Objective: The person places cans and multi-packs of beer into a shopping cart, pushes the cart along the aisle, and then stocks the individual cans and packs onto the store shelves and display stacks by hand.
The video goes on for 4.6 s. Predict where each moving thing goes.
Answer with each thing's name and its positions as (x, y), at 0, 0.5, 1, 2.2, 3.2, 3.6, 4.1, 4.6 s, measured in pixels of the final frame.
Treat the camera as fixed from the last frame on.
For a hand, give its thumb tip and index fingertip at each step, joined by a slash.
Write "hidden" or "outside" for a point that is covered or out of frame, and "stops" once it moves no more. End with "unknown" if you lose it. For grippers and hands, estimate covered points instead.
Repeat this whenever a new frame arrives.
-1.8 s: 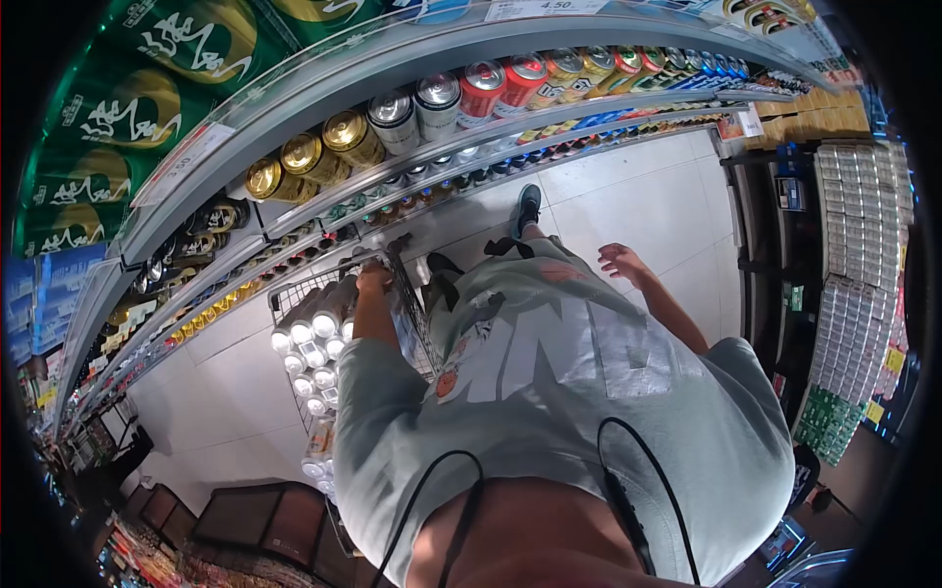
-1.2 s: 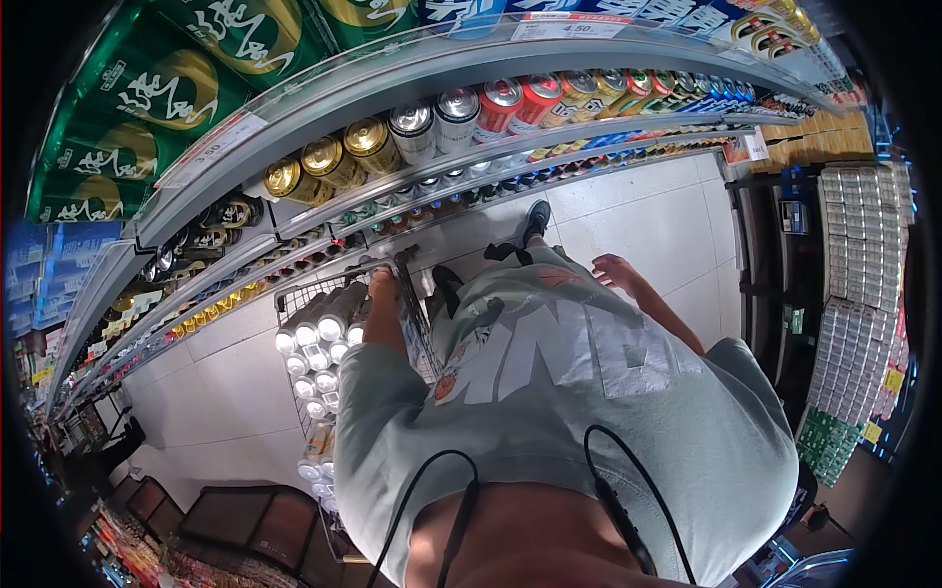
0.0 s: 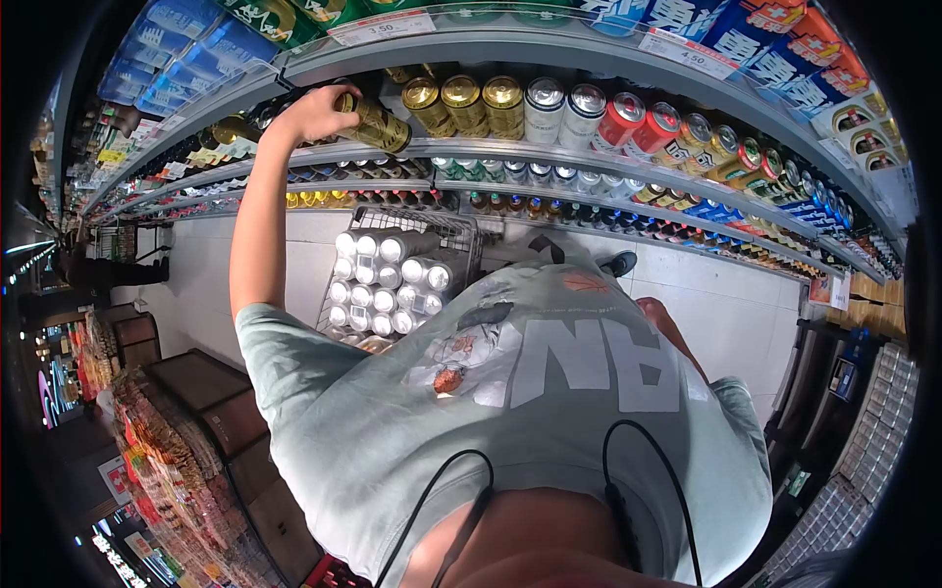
gold beer can: (374, 125) (392, 112) stops
wire shopping cart with yellow handle: (395, 291) (395, 291) (395, 291) (395, 291) (382, 359) (391, 364) (405, 355) (424, 360)
left hand: (353, 120)/(357, 98) (376, 117)/(389, 82) (390, 113)/(400, 81) (277, 520)/(244, 534) (377, 479)/(356, 491) (376, 462)/(381, 469) (388, 465)/(388, 469) (414, 476)/(414, 477)
right hand: (635, 303)/(631, 302) (633, 310)/(628, 304) (635, 312)/(631, 307) (577, 264)/(579, 265) (440, 230)/(436, 215) (439, 224)/(434, 218) (447, 229)/(443, 220) (481, 235)/(475, 224)

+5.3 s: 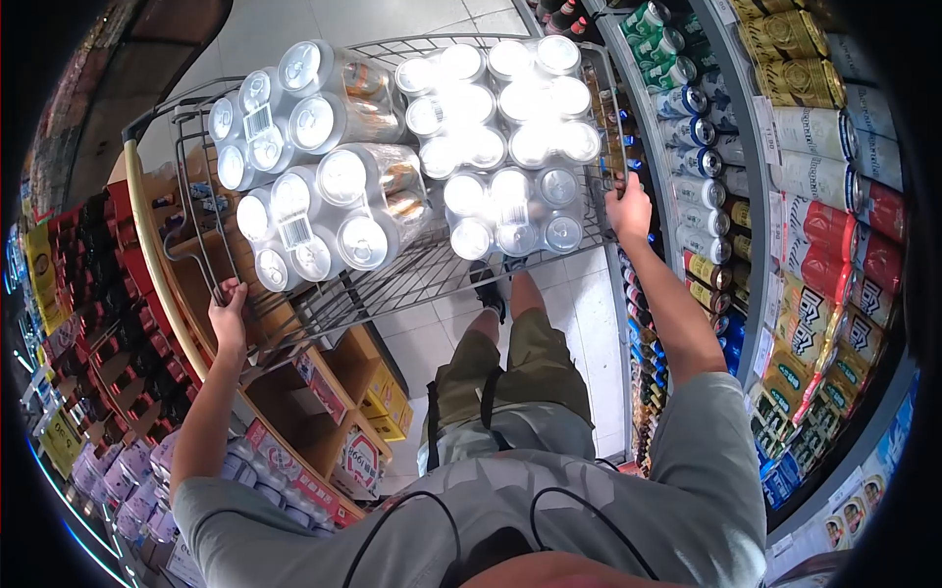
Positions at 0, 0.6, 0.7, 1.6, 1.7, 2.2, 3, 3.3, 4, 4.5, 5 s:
wire shopping cart with yellow handle: (405, 198) (430, 312) (439, 336) (475, 443) (478, 448) (486, 473) (496, 492) (503, 496) (523, 506) (539, 508) (551, 507)
left hand: (240, 284)/(236, 281) (278, 368)/(273, 363) (287, 382)/(281, 377) (335, 450)/(329, 447) (340, 454)/(333, 450) (359, 474)/(352, 469) (384, 494)/(378, 490) (398, 501)/(392, 498) (436, 512)/(431, 509) (472, 519)/(470, 516) (514, 525)/(514, 520)
right hand: (616, 191)/(622, 182) (618, 269)/(625, 258) (618, 282)/(626, 273) (611, 391)/(617, 385) (610, 398)/(617, 391) (600, 434)/(607, 430) (584, 473)/(590, 470) (581, 481)/(587, 480) (574, 503)/(578, 502) (573, 512)/(576, 512) (573, 519)/(577, 518)

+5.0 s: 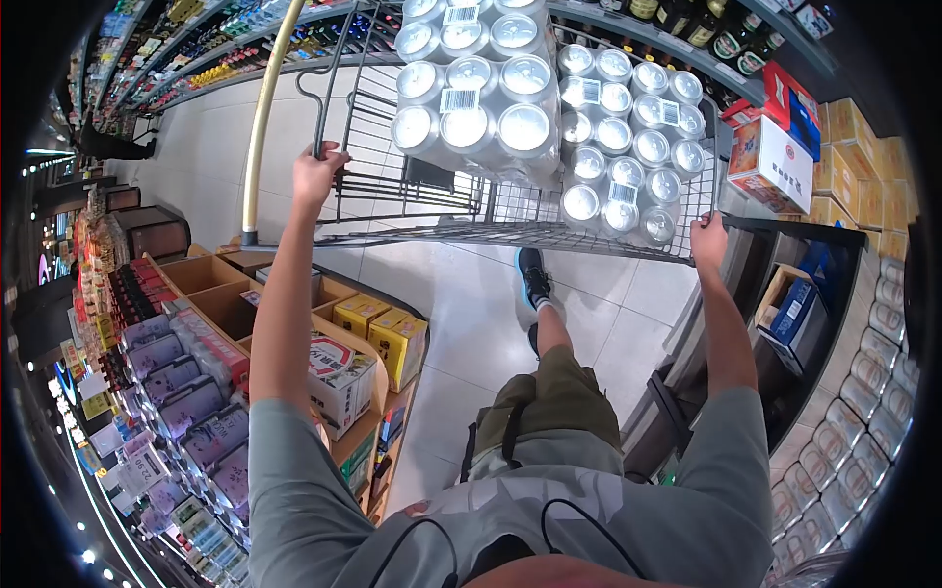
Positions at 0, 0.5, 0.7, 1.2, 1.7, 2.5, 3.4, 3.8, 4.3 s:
wire shopping cart with yellow handle: (500, 147) (567, 143) (581, 133) (612, 136) (645, 129) (627, 117) stops
six-pack of silver beer cans: (475, 112) (475, 112) (475, 112) (475, 112) (475, 112) (662, 101) (852, 345) (880, 329) (880, 282)
left hand: (344, 154)/(337, 148) (416, 118)/(405, 110) (435, 113)/(423, 106) (478, 99)/(466, 93) (482, 79)/(465, 71) (630, 67)/(607, 72) (884, 308)/(883, 305) (911, 300)/(903, 302) (908, 261)/(894, 251)
right hand: (698, 222)/(707, 219) (734, 242)/(740, 241) (745, 242)/(750, 241) (760, 239)/(765, 238) (755, 288)/(768, 281) (733, 111)/(736, 131) (859, 417)/(850, 427) (878, 396)/(874, 400) (891, 339)/(886, 344)

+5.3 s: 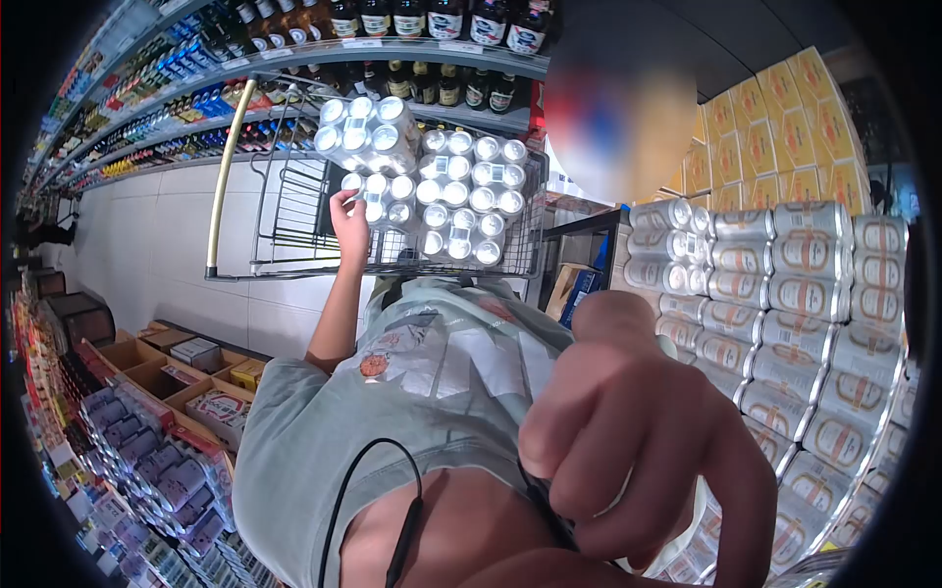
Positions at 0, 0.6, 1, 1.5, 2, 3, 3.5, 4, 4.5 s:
six-pack of silver beer cans: (365, 132) (366, 130) (369, 129) (366, 129) (455, 181) (649, 348) (660, 333) stops
left hand: (362, 203)/(355, 194) (335, 116)/(322, 123) (338, 117)/(327, 132) (339, 117)/(327, 130) (421, 148)/(410, 144) (670, 323)/(646, 294) (675, 306)/(654, 300) (561, 311)/(560, 313) (430, 229)/(435, 228)
right hand: (642, 571)/outside (115, 165)/(86, 153) (301, 72)/(307, 52) (385, 128)/(397, 133) (493, 218)/(498, 231) (651, 394)/(648, 402) (663, 378)/(661, 385) (595, 365)/(593, 359) (510, 246)/(507, 243)

